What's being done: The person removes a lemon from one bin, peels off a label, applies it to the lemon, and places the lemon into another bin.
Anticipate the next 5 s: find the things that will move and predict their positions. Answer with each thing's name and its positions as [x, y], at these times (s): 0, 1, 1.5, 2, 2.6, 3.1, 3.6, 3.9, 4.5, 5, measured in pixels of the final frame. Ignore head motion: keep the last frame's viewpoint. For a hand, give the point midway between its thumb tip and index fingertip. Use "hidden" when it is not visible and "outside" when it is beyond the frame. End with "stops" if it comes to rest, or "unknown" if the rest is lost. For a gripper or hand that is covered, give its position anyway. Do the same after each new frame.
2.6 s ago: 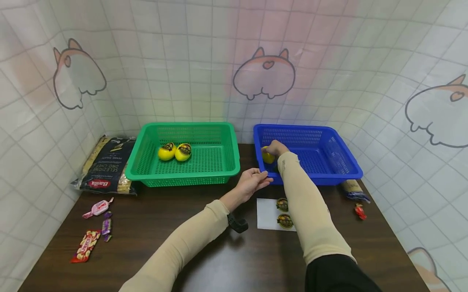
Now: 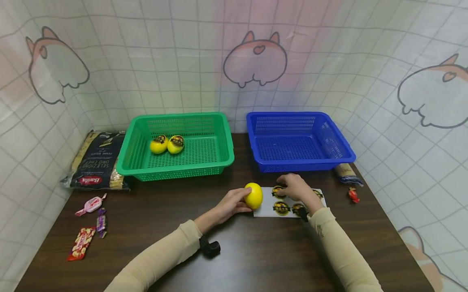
yellow lemon: [253, 195] [251, 196] [252, 197] [253, 198] [249, 199] [247, 198] [247, 198] [247, 198] [238, 201] [223, 176]
round black and gold sticker label: [279, 191] [276, 182] [257, 192] [256, 195] [252, 197] [249, 194] [247, 194] [246, 193] [239, 197] [225, 174]
left hand: [251, 189] [249, 188] [250, 188] [250, 188] [250, 190] [247, 190] [246, 188] [245, 188] [236, 191] [224, 167]
right hand: [274, 186] [275, 180] [256, 185] [255, 186] [251, 188] [245, 188] [247, 186] [247, 186] [245, 184] [240, 163]

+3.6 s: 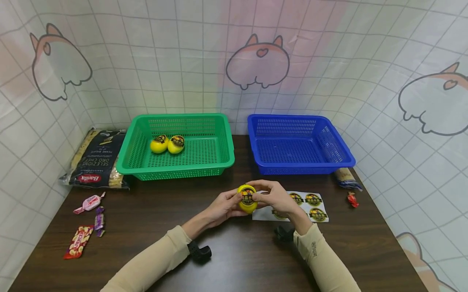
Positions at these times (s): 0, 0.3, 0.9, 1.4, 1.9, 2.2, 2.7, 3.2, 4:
yellow lemon: [247, 200] [246, 199] [238, 202] [223, 177] [208, 133] [203, 122] [193, 134] [196, 141] [194, 148]
round black and gold sticker label: [247, 195] [246, 195] [239, 199] [225, 175] [211, 131] [208, 121] [200, 132] [203, 142] [202, 147]
left hand: [246, 189] [245, 189] [236, 193] [225, 168] [208, 127] [204, 116] [198, 133] [201, 142] [198, 141]
right hand: [247, 188] [247, 188] [245, 185] [241, 164] [231, 155] stops

